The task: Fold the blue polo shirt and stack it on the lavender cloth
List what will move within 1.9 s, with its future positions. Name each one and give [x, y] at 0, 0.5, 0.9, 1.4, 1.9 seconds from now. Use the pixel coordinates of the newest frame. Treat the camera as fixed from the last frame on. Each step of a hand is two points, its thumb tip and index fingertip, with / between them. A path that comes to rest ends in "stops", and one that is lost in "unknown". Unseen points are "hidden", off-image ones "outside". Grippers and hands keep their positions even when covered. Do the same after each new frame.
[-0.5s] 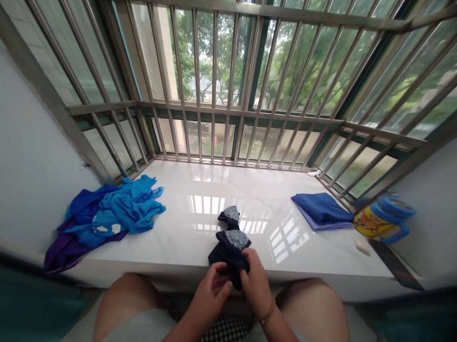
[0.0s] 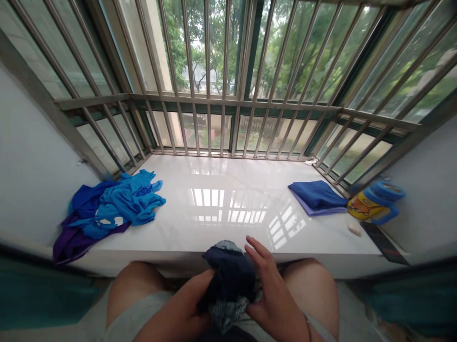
navy garment with paisley patches: [230, 280] [231, 302] [231, 302] [225, 302] [244, 275]
right hand: [243, 293]/[241, 251] [242, 296]/[242, 284] [227, 320]/[229, 274] [273, 268]/[279, 271] [309, 250]/[318, 249]

